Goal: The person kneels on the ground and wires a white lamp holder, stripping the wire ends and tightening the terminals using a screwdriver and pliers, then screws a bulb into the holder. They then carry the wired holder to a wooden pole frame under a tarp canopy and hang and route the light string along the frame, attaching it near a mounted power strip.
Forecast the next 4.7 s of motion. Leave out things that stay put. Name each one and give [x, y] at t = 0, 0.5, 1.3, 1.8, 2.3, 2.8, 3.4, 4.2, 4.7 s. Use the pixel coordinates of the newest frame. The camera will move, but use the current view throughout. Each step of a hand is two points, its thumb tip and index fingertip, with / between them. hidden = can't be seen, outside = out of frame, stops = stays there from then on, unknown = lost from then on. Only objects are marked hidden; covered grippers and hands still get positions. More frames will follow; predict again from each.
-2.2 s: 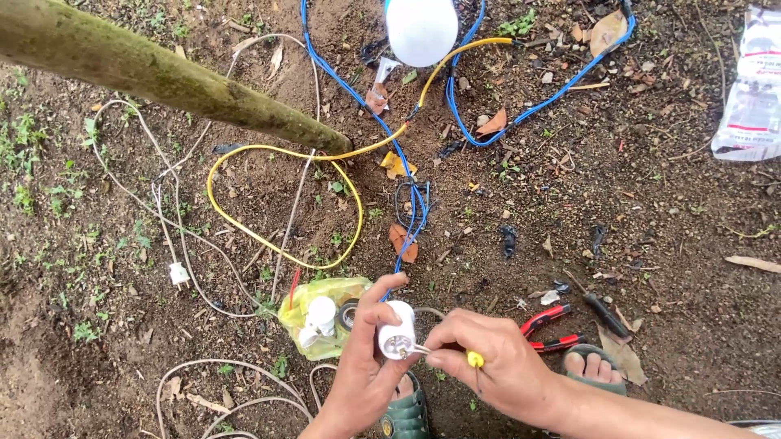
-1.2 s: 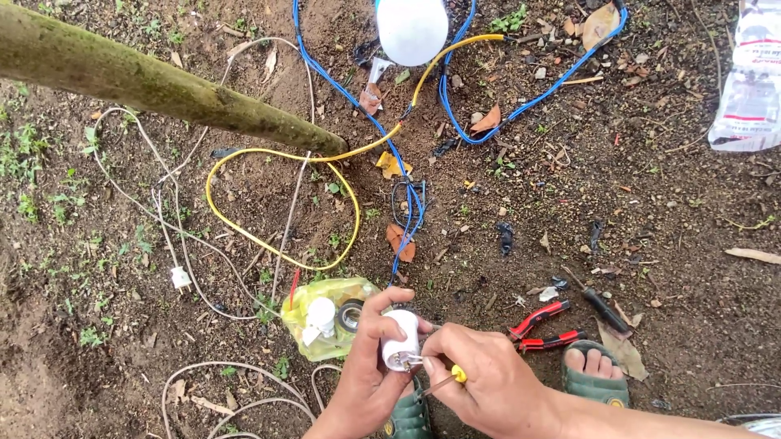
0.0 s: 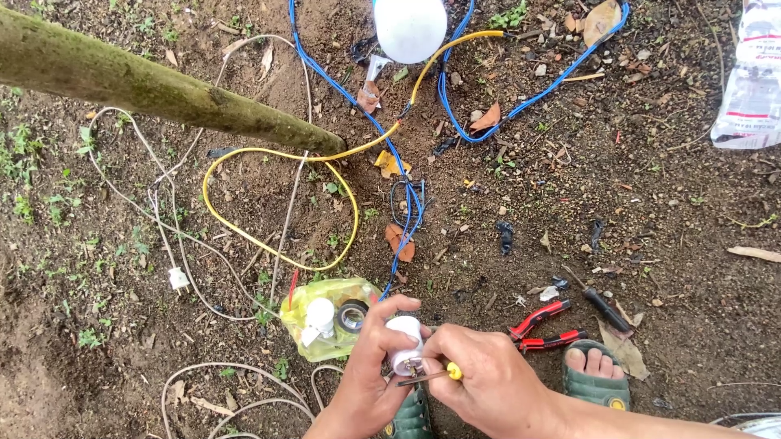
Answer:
white lamp holder: [405, 346] [404, 339] [397, 339] [391, 334] [395, 334] [392, 332] [378, 328] [384, 331] [384, 332]
yellow and red screwdriver: [448, 372] [459, 343] [457, 296] [452, 327] [457, 328] [465, 329] [478, 326] [464, 326] [477, 331]
left hand: [426, 363]/[416, 347] [432, 373]/[426, 324] [415, 343]/[421, 317] [409, 337]/[413, 312] [411, 335]/[413, 313] [408, 331]/[408, 313] [393, 328]/[396, 307] [402, 331]/[400, 311] [400, 332]/[397, 312]
right hand: [431, 363]/[433, 361] [429, 343]/[436, 349] [457, 337]/[442, 275] [488, 338]/[465, 318] [499, 348]/[470, 321] [470, 339]/[472, 326] [489, 335]/[458, 325] [484, 339]/[469, 329] [495, 343]/[464, 328]

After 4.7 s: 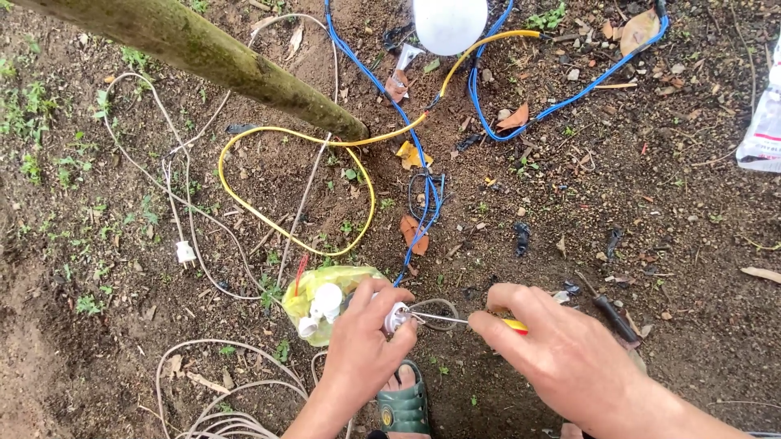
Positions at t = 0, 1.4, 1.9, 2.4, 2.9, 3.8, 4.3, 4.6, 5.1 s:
white lamp holder: [397, 318] [393, 313] [393, 313] [391, 310] [393, 310] [403, 296] [403, 268] [393, 246] [488, 163]
yellow and red screwdriver: [493, 323] [449, 321] [439, 322] [455, 333] [450, 337] [495, 256] [508, 260] [516, 262] [529, 266]
beige electrical cord: [244, 385] [244, 385] [244, 385] [244, 385] [244, 385] [244, 385] [244, 385] [244, 385] [314, 327]
left hand: [413, 318]/[410, 300] [414, 318]/[407, 299] [415, 320]/[407, 297] [411, 323]/[406, 294] [415, 325]/[407, 297] [416, 309]/[416, 274] [349, 296]/[338, 251] [298, 331]/[310, 305] [322, 327]/[322, 310]
right hand: [510, 337]/[480, 319] [493, 332]/[462, 320] [476, 339]/[450, 319] [465, 341]/[442, 326] [465, 347]/[438, 328] [513, 270]/[499, 253] [417, 275]/[408, 263] [407, 254]/[392, 248] [484, 180]/[486, 124]

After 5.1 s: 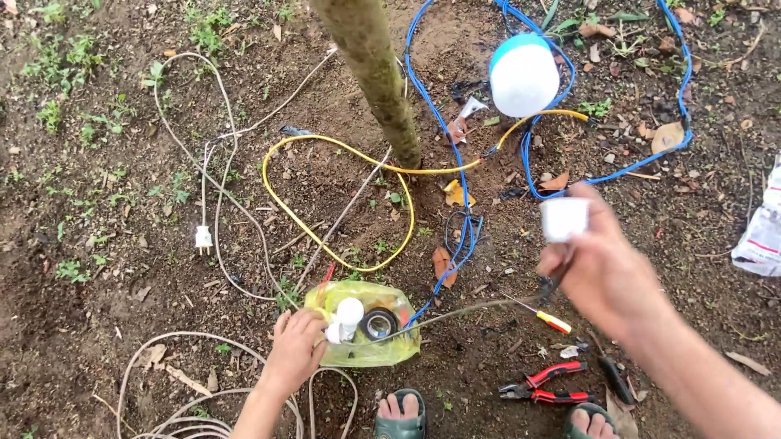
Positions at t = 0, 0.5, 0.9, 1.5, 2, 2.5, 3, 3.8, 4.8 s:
white lamp holder: [565, 219] [674, 231] [642, 267] [600, 267] [512, 272] [509, 357] [533, 368] [531, 376] [513, 361]
white lamp holder cap: [333, 330] [360, 326] [388, 339] [472, 320] [491, 319] [492, 356] [501, 370] [511, 373] [501, 362]
beige electrical cord: [320, 343] [330, 332] [337, 333] [279, 320] [248, 358] [325, 355] stops
left hand: [328, 344]/[330, 326] [354, 339]/[357, 322] [368, 345]/[362, 332] [289, 325]/[281, 320] [215, 373]/[231, 346] [492, 371]/[497, 336] [491, 394]/[495, 350] [504, 392]/[510, 362] [509, 392]/[495, 335]
right hand: [562, 234]/[567, 186] [665, 233]/[676, 219] [631, 280]/[657, 254] [462, 320]/[461, 320] [482, 323]/[473, 315] [483, 379]/[470, 325] [545, 383]/[527, 344] [532, 392]/[522, 370] [519, 379]/[511, 348]

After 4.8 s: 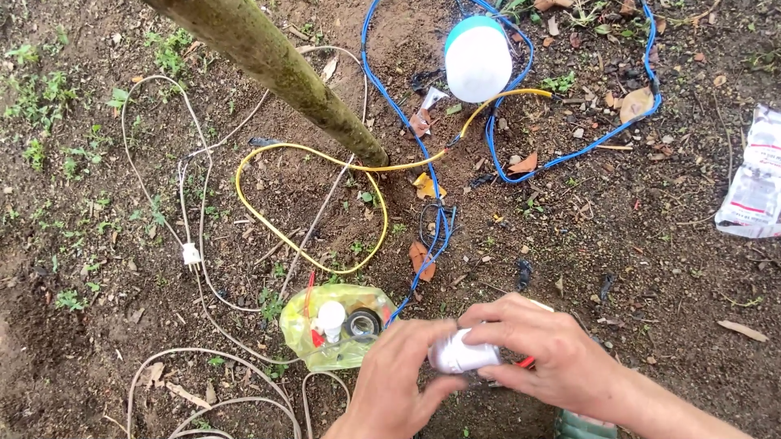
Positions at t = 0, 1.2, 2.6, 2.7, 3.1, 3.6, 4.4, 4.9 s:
white lamp holder: [471, 351] [472, 341] [464, 380] [464, 382] [458, 365] [461, 338] [464, 364] [464, 357]
small white light bulb: [332, 317] [332, 317] [332, 317] [332, 317] [332, 317] [335, 313] [386, 364] [400, 361]
left hand: [470, 383]/[453, 327] [453, 347]/[448, 333] [472, 408]/[484, 375] [473, 398]/[476, 381] [456, 366]/[457, 365] [348, 326]/[331, 300] [427, 373]/[408, 314] [433, 375]/[417, 314]
right hand: [477, 369]/[466, 339] [477, 358]/[464, 324] [450, 398]/[459, 366] [451, 393]/[462, 365] [446, 371]/[466, 358] [447, 367]/[449, 326] [442, 383]/[438, 345] [441, 378]/[436, 341]

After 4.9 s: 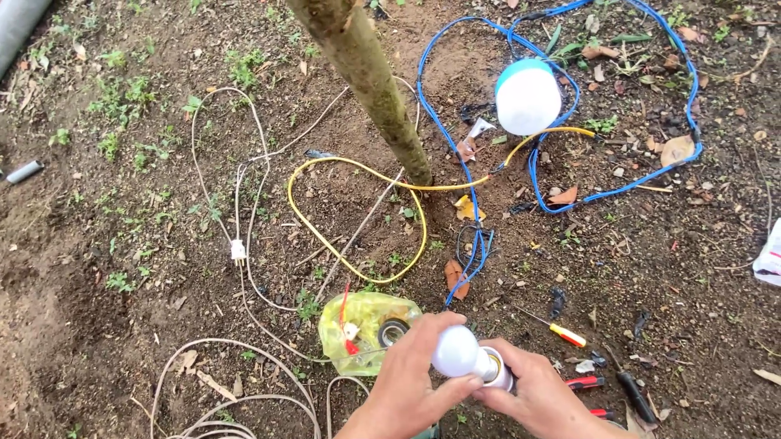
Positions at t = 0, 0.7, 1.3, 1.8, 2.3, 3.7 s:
white lamp holder: [498, 373] [485, 376] [471, 379] [463, 393] [457, 386] [453, 384]
small white light bulb: [460, 354] [473, 363] [539, 361] [517, 381] [506, 373] [506, 374]
left hand: [477, 379]/[463, 322] [505, 412]/[489, 328] [497, 412]/[482, 349] [500, 427]/[488, 367] [474, 398]/[481, 370] [480, 402]/[475, 368]
right hand: [474, 391]/[470, 355] [476, 389]/[467, 340] [528, 408]/[520, 344] [519, 426]/[502, 368] [510, 410]/[490, 366] [513, 414]/[491, 345]

